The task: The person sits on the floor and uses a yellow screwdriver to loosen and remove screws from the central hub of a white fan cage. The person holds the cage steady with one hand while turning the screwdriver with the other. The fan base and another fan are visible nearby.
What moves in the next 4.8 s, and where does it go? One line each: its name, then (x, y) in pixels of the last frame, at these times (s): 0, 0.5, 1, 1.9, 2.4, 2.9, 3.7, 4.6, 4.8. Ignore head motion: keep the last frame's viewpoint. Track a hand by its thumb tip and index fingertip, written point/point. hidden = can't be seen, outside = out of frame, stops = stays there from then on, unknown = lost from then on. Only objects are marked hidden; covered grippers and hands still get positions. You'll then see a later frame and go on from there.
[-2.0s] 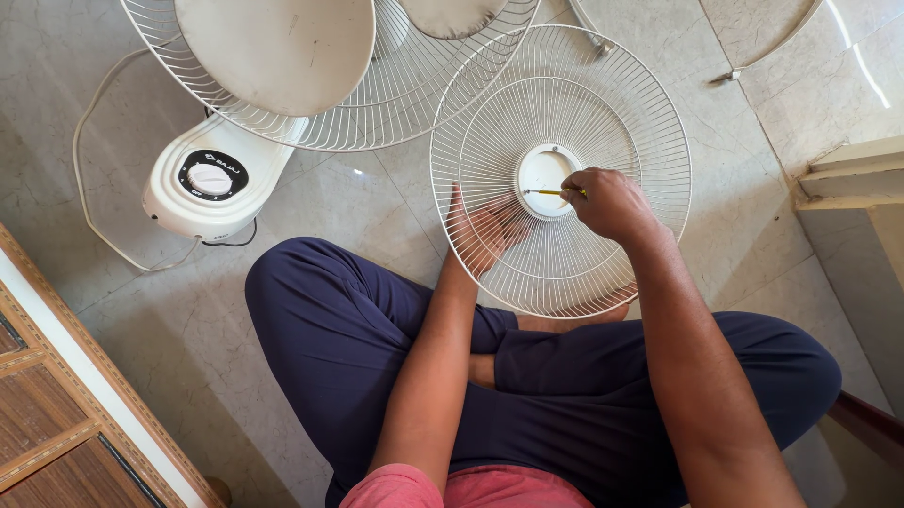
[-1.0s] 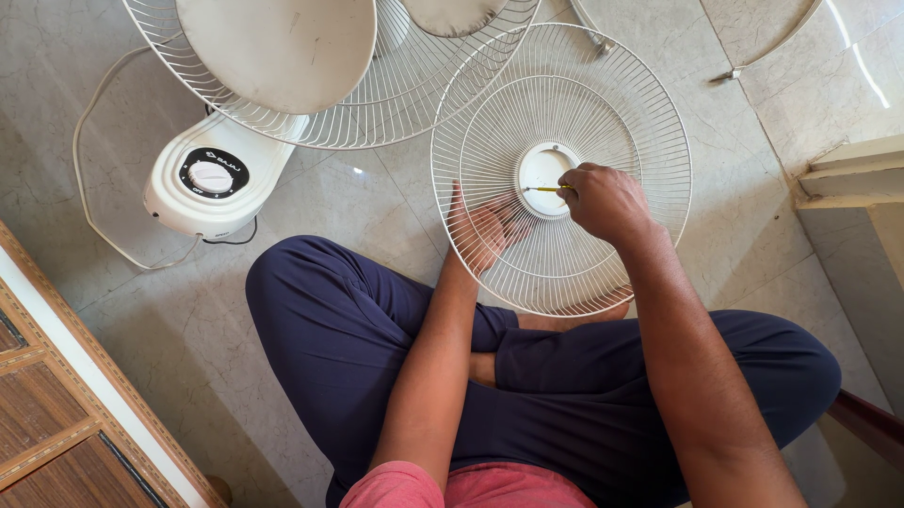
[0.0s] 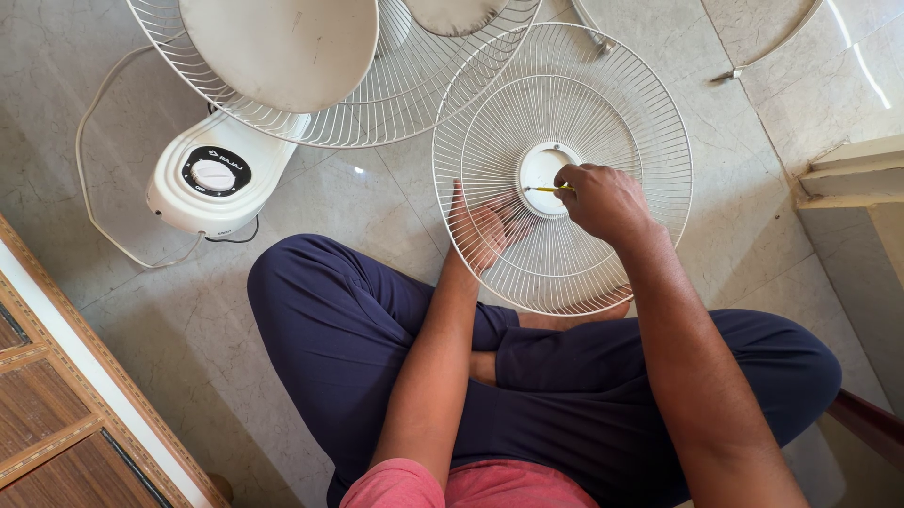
yellow screwdriver: (559, 189) (558, 190) (558, 190) (558, 189) (565, 170) (548, 180) (554, 166) (536, 178) (535, 174)
right hand: (558, 195)/(561, 187) (560, 197)/(562, 188) (557, 200)/(559, 187) (549, 199)/(559, 190) (557, 193)/(572, 182) (549, 195)/(556, 189) (550, 178)/(561, 168) (538, 197)/(532, 185) (536, 197)/(528, 189)

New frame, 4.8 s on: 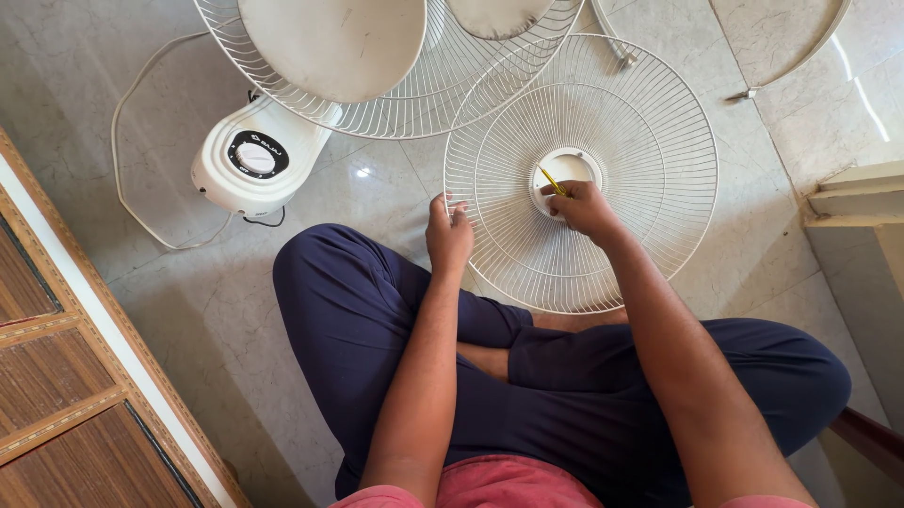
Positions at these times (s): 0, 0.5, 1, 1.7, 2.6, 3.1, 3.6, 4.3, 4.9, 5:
left hand: (458, 208)/(450, 194) (453, 195)/(464, 202) (496, 193)/(470, 166) (451, 194)/(456, 184) (457, 193)/(460, 181) stops
right hand: (551, 202)/(543, 195) (552, 201)/(545, 198) (555, 207)/(548, 203) (548, 203)/(551, 205) (547, 191)/(549, 188) stops

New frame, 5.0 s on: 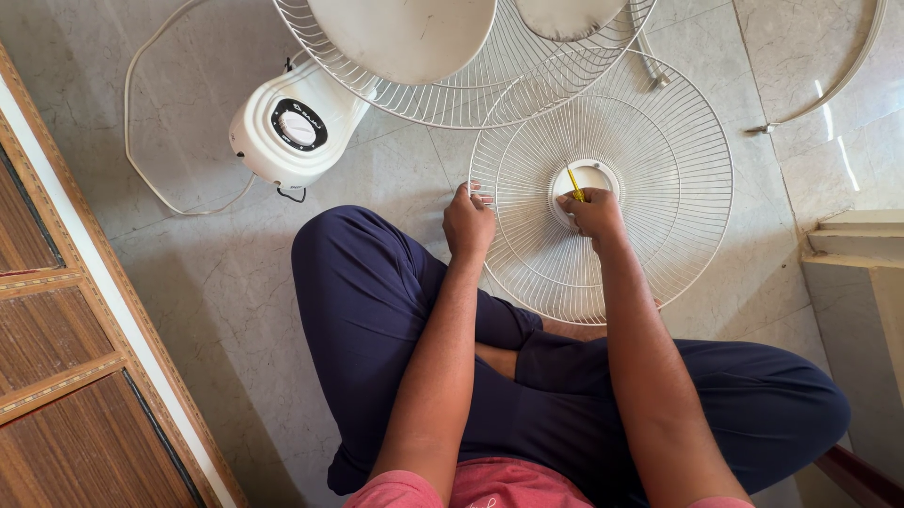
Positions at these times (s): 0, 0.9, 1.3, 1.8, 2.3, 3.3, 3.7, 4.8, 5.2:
yellow screwdriver: (575, 183) (577, 182) (573, 184) (611, 175) (590, 202) (579, 198) (577, 200) (576, 196) (595, 200)
left hand: (474, 196)/(478, 185) (474, 196)/(478, 184) (475, 196)/(477, 185) (475, 191)/(479, 181) (476, 191)/(480, 179) (482, 194)/(485, 180) (484, 195)/(485, 180) (484, 197)/(482, 188) (487, 174)/(510, 190)
right hand: (559, 201)/(565, 202) (562, 196)/(566, 202) (556, 197)/(566, 201) (609, 186)/(614, 177) (597, 212)/(600, 200) (594, 205)/(599, 212) (583, 201)/(602, 225) (579, 197)/(595, 205) (604, 196)/(614, 196)

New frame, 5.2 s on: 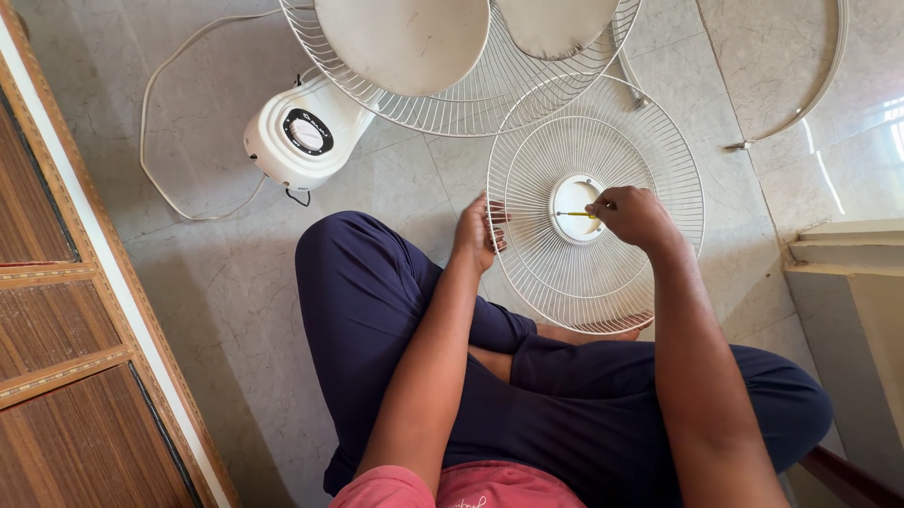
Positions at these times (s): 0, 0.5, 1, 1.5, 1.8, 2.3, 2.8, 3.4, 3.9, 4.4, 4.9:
left hand: (481, 190)/(503, 204) (496, 189)/(533, 197) (488, 180)/(538, 192) (489, 184)/(543, 196) (494, 189)/(549, 206) (499, 186)/(547, 202) stops

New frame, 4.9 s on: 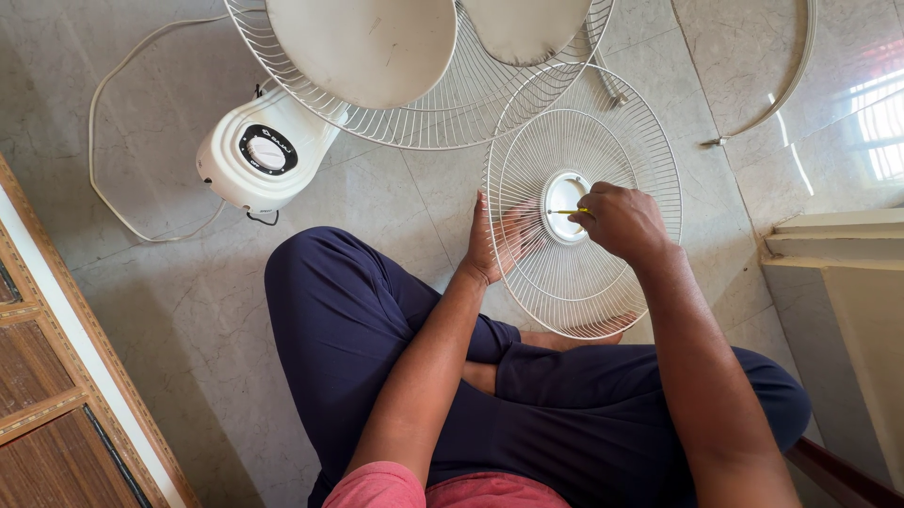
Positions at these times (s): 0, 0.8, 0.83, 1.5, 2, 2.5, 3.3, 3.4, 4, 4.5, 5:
left hand: (478, 194)/(535, 198) (477, 194)/(535, 198) (477, 193)/(535, 197) (476, 193)/(534, 197) (477, 192)/(535, 196) (476, 193)/(533, 197) (473, 192)/(532, 196) (472, 191)/(531, 194) (445, 179)/(430, 174) (570, 294)/(558, 265) (568, 299)/(556, 268)
right hand: (572, 216)/(585, 215) (575, 216)/(589, 220) (574, 215)/(591, 223) (582, 220)/(587, 207) (581, 220)/(586, 207) (572, 214)/(585, 216) (567, 220)/(582, 222) (565, 219)/(580, 222) (767, 296)/(775, 308) (696, 315)/(696, 321) (707, 306)/(698, 307)

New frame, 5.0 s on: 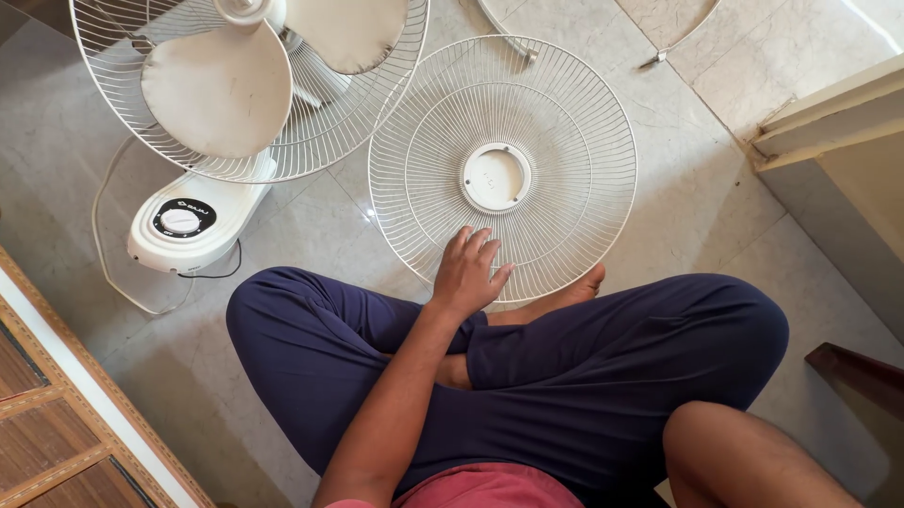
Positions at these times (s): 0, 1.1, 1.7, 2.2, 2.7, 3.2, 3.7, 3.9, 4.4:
left hand: (510, 268)/(494, 241) (514, 257)/(503, 209) (516, 257)/(503, 209) (516, 255)/(504, 209) (517, 255)/(504, 207) (518, 254)/(505, 208) (520, 253)/(508, 207) (520, 252)/(509, 208) (514, 241)/(513, 213)
right hand: (615, 238)/(621, 241) (535, 208)/(532, 200) stops

